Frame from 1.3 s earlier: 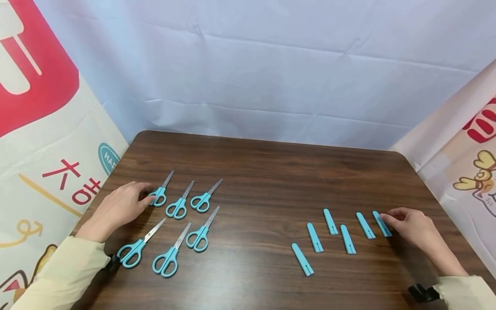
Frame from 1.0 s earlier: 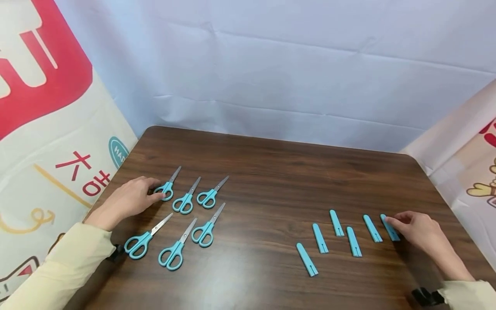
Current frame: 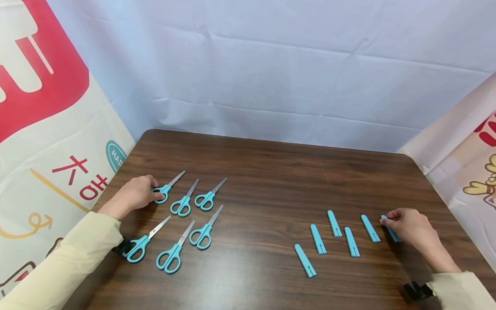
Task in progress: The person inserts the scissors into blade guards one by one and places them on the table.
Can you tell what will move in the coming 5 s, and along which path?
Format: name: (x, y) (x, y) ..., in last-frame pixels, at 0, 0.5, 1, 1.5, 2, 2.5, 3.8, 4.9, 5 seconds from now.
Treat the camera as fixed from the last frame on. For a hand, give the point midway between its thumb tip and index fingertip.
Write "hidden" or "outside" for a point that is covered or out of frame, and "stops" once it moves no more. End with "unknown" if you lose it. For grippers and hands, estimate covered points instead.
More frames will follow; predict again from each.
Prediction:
light blue handled scissors: (166, 189) (166, 186) (163, 179) (168, 173) (191, 180) (209, 192) (258, 215) (265, 218) (265, 218)
light blue blade guard: (391, 229) (392, 229) (390, 224) (378, 208) (360, 195) (345, 185) (307, 185) (293, 197) (292, 198)
left hand: (166, 192) (167, 191) (165, 183) (173, 176) (194, 185) (212, 197) (262, 222) (270, 225) (271, 225)
right hand: (390, 219) (391, 220) (389, 212) (380, 197) (365, 187) (352, 176) (318, 175) (304, 187) (304, 187)

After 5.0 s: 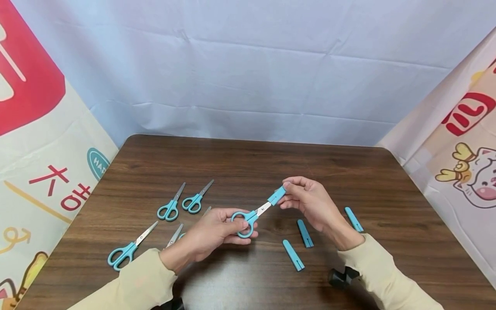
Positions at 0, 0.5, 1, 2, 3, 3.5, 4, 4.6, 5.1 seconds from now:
light blue handled scissors: (252, 216) (252, 216) (252, 217) (254, 218) (255, 218) (257, 226) (258, 221) (263, 221) (294, 210)
light blue blade guard: (277, 195) (272, 200) (271, 200) (273, 201) (269, 204) (271, 212) (269, 209) (273, 207) (299, 197)
left hand: (258, 222) (259, 222) (258, 223) (261, 224) (262, 224) (265, 231) (266, 226) (270, 226) (260, 222)
right hand: (288, 184) (283, 189) (283, 189) (285, 191) (280, 193) (283, 201) (282, 197) (282, 193) (306, 182)

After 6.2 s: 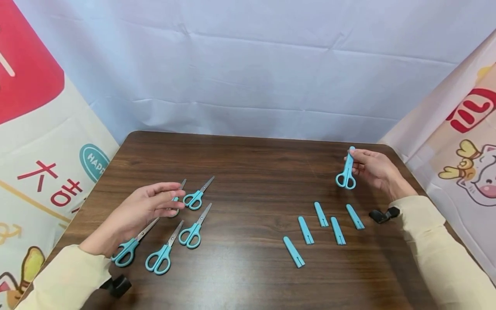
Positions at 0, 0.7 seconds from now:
left hand: (184, 189) (164, 188)

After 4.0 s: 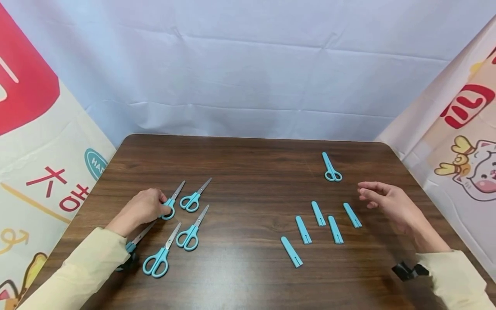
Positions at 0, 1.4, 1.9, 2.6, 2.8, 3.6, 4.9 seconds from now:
light blue handled scissors: (171, 202) (161, 188) (172, 187) (188, 198) (194, 200) (229, 206) (248, 210)
light blue blade guard: (353, 215) (352, 216) (353, 215) (353, 194) (345, 186) (308, 167) (270, 180)
left hand: (171, 210) (167, 191) (179, 188) (196, 201) (203, 205) (237, 213) (257, 216)
right hand: (365, 188) (354, 211) (354, 211) (356, 189) (350, 180) (312, 161) (278, 173)

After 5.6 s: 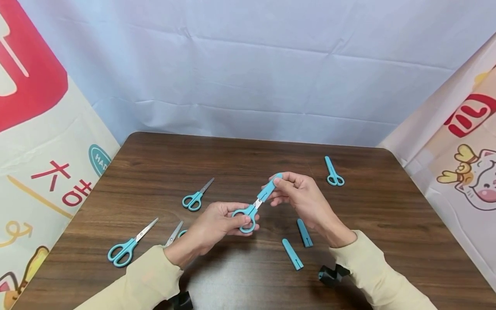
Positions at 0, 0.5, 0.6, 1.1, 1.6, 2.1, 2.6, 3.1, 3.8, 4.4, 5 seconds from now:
light blue handled scissors: (251, 211) (252, 210) (252, 209) (257, 208) (278, 200) (315, 179) (319, 171) (310, 171) (309, 173) stops
light blue blade guard: (269, 189) (263, 196) (263, 196) (267, 193) (285, 184) (321, 162) (320, 158) (311, 158) (308, 163) (303, 164) (303, 164)
left hand: (260, 215) (261, 214) (261, 214) (265, 213) (255, 209) (212, 196) (178, 186) (169, 185) (181, 186) (190, 189) (199, 191)
right hand: (276, 181) (273, 189) (272, 188) (275, 185) (291, 173) (324, 154) (325, 148) (315, 149) (312, 155) (315, 155) (331, 157)

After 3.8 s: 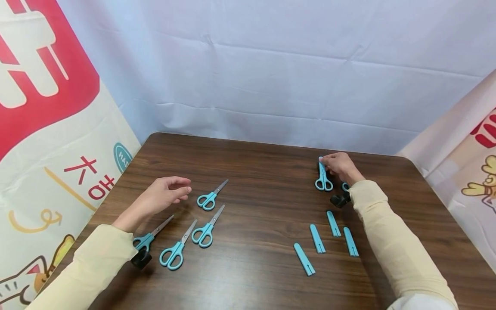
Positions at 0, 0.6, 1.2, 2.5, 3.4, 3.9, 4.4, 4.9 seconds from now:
light blue handled scissors: (212, 196) (212, 196) (213, 196) (213, 195) (211, 192) (210, 191) (209, 186) (219, 186)
light blue blade guard: (333, 224) (333, 224) (333, 224) (333, 224) (333, 223) (332, 219) (329, 214) (330, 206)
left hand: (196, 185) (204, 189) (213, 191) (216, 198) (214, 196) (213, 193) (213, 189) (224, 191)
right hand: (327, 160) (329, 160) (346, 162) (350, 210) (336, 218) (332, 214) (328, 208) (329, 198)

